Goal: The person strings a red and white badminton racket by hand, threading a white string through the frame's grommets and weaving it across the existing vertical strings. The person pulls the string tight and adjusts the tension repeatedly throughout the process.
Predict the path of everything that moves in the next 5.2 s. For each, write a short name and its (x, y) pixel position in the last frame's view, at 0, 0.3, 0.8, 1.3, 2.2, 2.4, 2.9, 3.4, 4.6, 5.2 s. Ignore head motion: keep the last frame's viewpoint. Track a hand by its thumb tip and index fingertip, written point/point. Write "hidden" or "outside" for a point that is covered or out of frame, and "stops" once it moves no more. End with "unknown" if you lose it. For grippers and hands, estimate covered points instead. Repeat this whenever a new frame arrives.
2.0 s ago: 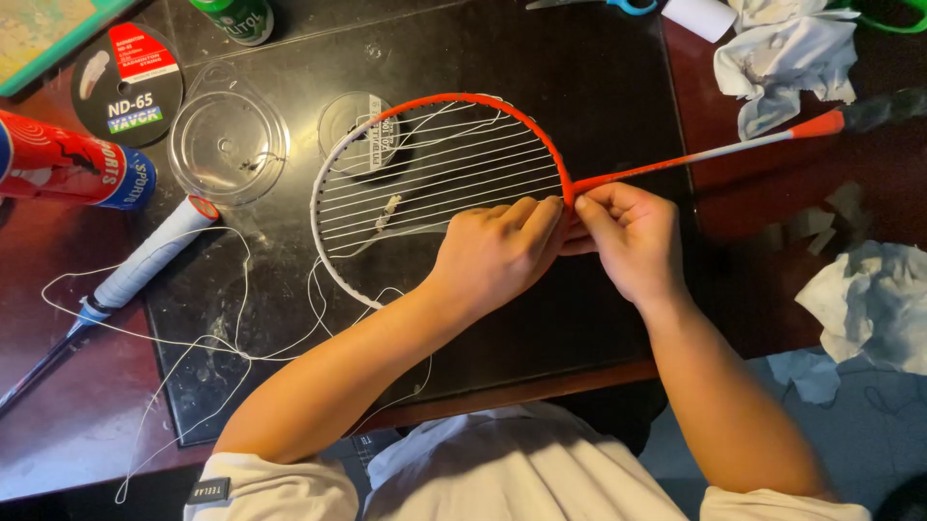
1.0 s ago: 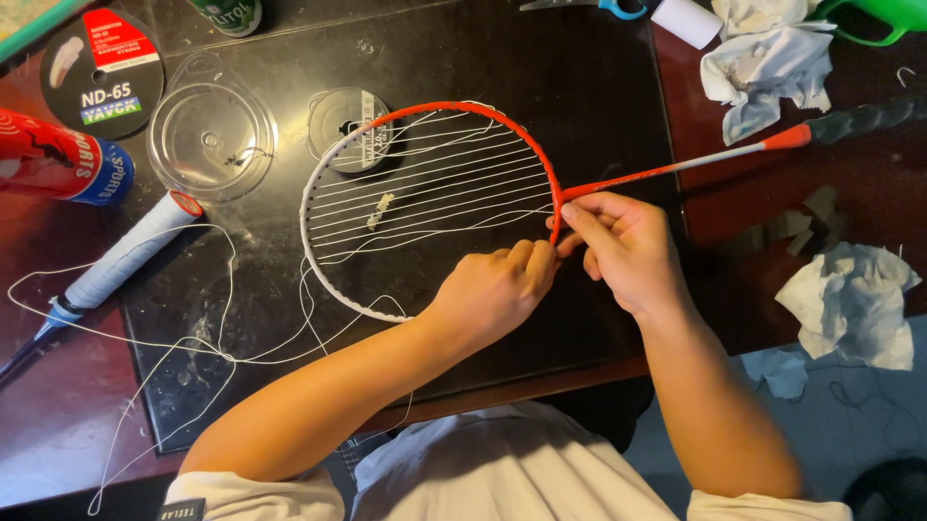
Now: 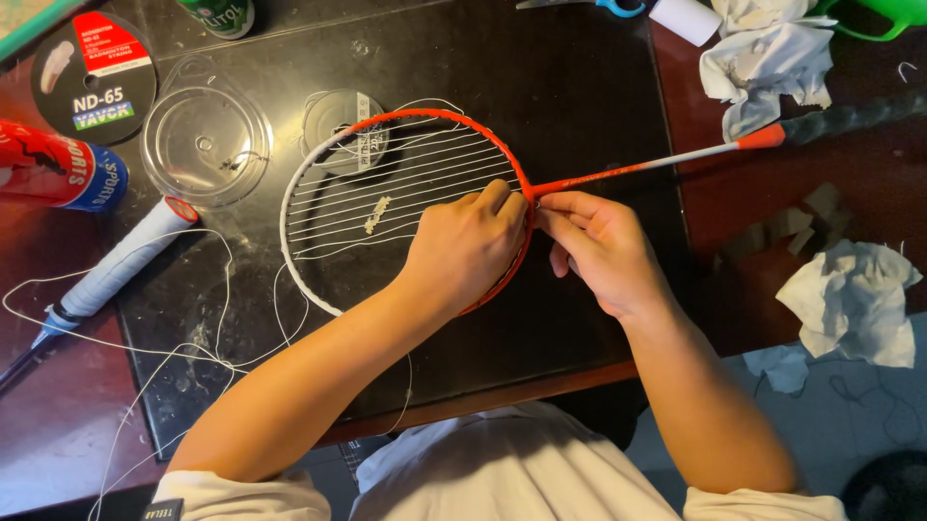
red and white badminton racket: (530, 192) (533, 196) (531, 196) (531, 206) (513, 204) (510, 205) (508, 205) (508, 204) (507, 184) (510, 186)
white racket string: (220, 359) (225, 361) (365, 236) (360, 239) (412, 227) (429, 226) (440, 230) (458, 223) (481, 205) (495, 202)
left hand: (519, 223)/(510, 211) (509, 227)/(503, 220) (292, 209)/(288, 224) (261, 213)/(263, 219) (240, 211)/(239, 220) (230, 214)/(233, 223) (228, 215)/(232, 221) (232, 210)/(229, 215) stops
right hand: (545, 217)/(530, 207) (544, 211)/(535, 215) (548, 210)/(538, 217) (552, 213)/(552, 215) (566, 233)/(562, 210) (544, 244)/(547, 235) (573, 236)/(569, 229) (558, 231)/(555, 230) (602, 207)/(608, 211) (544, 210)/(544, 207)

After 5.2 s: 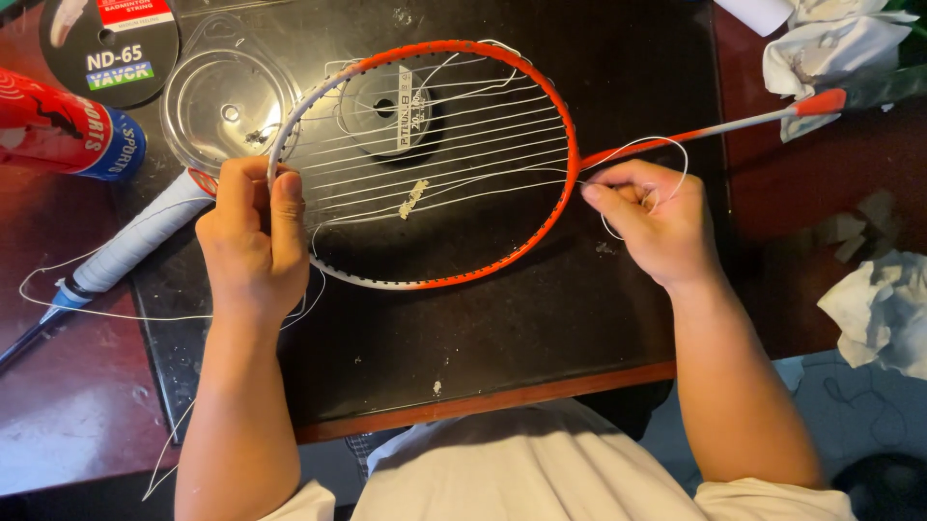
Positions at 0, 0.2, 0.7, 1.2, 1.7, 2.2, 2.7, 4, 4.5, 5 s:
white racket string: (543, 182) (548, 178) (552, 185) (596, 186) (625, 208) (629, 201) (629, 206) (619, 219) (672, 196) (632, 208)
right hand: (594, 193)/(594, 191) (669, 190)/(662, 192) (576, 200)/(584, 197) (643, 209)/(637, 217) (583, 202)/(588, 191) (655, 209)/(654, 220) (580, 198)/(581, 188) (657, 198)/(670, 214) (685, 182)/(696, 206) (589, 199)/(591, 194)

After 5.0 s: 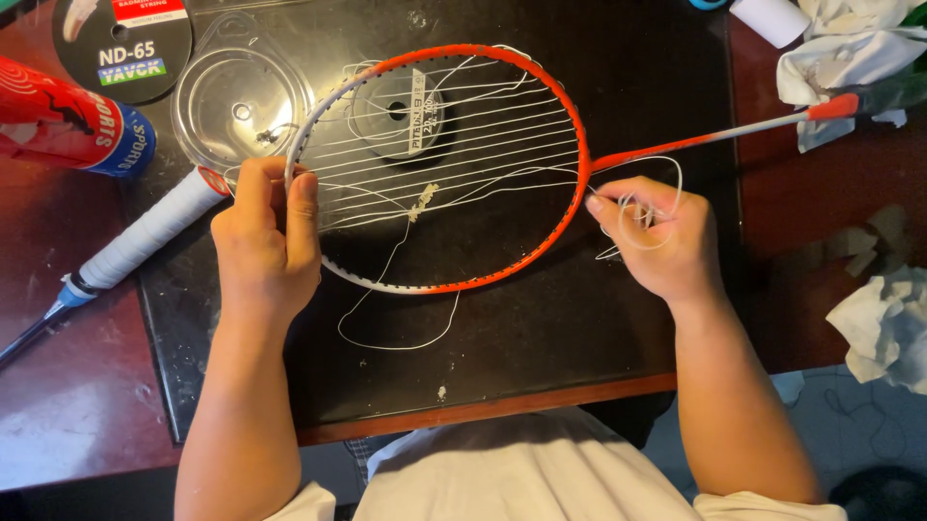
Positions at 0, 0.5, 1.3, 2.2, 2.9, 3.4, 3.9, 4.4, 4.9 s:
white racket string: (640, 214) (669, 202) (658, 212) (629, 219) (632, 215) (678, 214) (697, 193) (632, 214) (651, 214)
right hand: (597, 204)/(599, 199) (635, 205)/(640, 199) (615, 198)/(636, 198) (592, 207)/(593, 201) (592, 203)/(603, 194) (652, 212)/(661, 234) (669, 185)/(664, 203) (593, 212)/(598, 193) (609, 210)/(607, 184)

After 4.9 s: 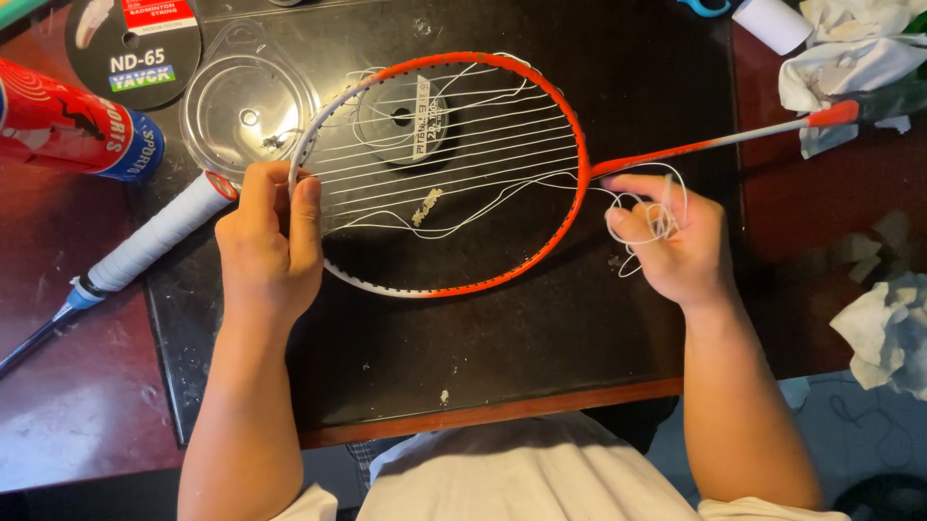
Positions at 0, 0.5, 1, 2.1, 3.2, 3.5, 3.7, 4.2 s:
red and white badminton racket: (585, 172) (584, 173) (582, 174) (576, 181) (638, 128) (643, 125) (643, 127) (631, 146)
white racket string: (655, 220) (691, 218) (625, 219) (819, 223) (635, 272) stops
left hand: (311, 179)/(301, 180) (311, 180)/(302, 181) (310, 181)/(300, 179) (307, 185)/(294, 184) (353, 232)/(363, 224) (338, 220)/(344, 215) (335, 219)/(342, 215) (336, 224)/(332, 226)
right hand: (613, 216)/(611, 191) (659, 206)/(662, 220) (618, 212)/(618, 224) (826, 248)/(836, 259) (623, 96)/(628, 122) (631, 104)/(639, 122) (623, 105)/(640, 123) (605, 144)/(634, 140)

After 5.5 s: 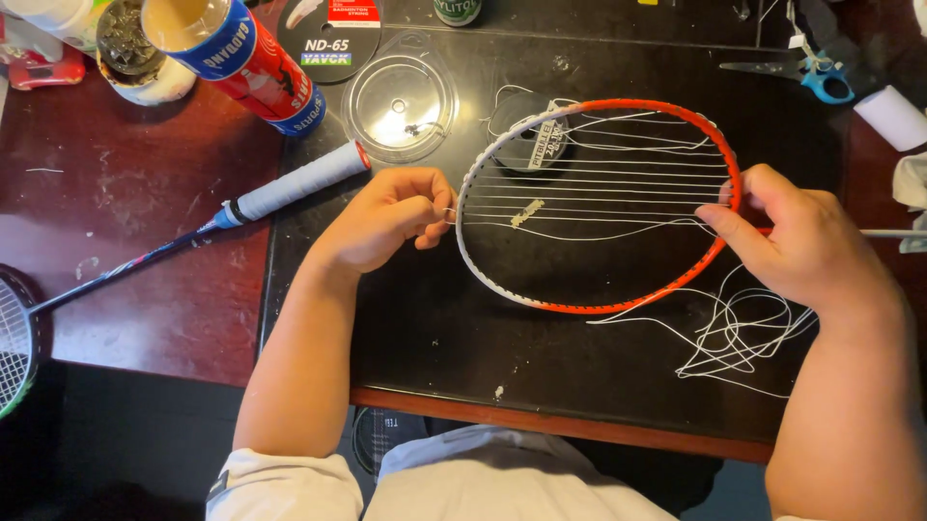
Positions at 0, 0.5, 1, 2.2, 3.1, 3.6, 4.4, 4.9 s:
red and white badminton racket: (733, 210) (748, 203) (742, 207) (750, 216) stops
white racket string: (727, 330) (645, 207) (642, 224) (635, 222) (614, 223) (607, 229) (611, 242) (600, 219)
left hand: (442, 213)/(442, 215) (408, 192)/(405, 181) (451, 233)/(455, 226) (450, 235)/(468, 200) (403, 229)/(399, 215) (448, 246)/(449, 235) (448, 249)/(448, 241) (466, 262)/(460, 233)
right hand: (704, 214)/(730, 203) (713, 199)/(741, 191) (714, 204)/(738, 198) (720, 206)/(743, 202) stops

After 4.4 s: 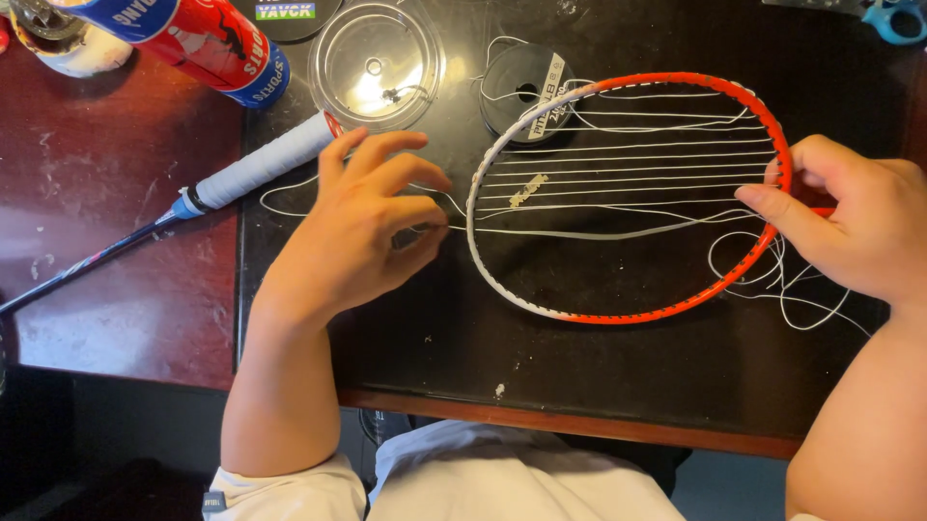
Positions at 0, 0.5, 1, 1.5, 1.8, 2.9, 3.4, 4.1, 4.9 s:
white racket string: (623, 233) (611, 209) (612, 215) (613, 221) (612, 221) (607, 211) (606, 214) (607, 224) (610, 222)
left hand: (443, 242)/(442, 234) (462, 257)/(454, 226) (379, 213)/(369, 206) (431, 247)/(429, 232) (422, 234)/(429, 197) (460, 263)/(455, 229) (374, 211)/(361, 204) (369, 214)/(355, 210) (430, 237)/(421, 226)

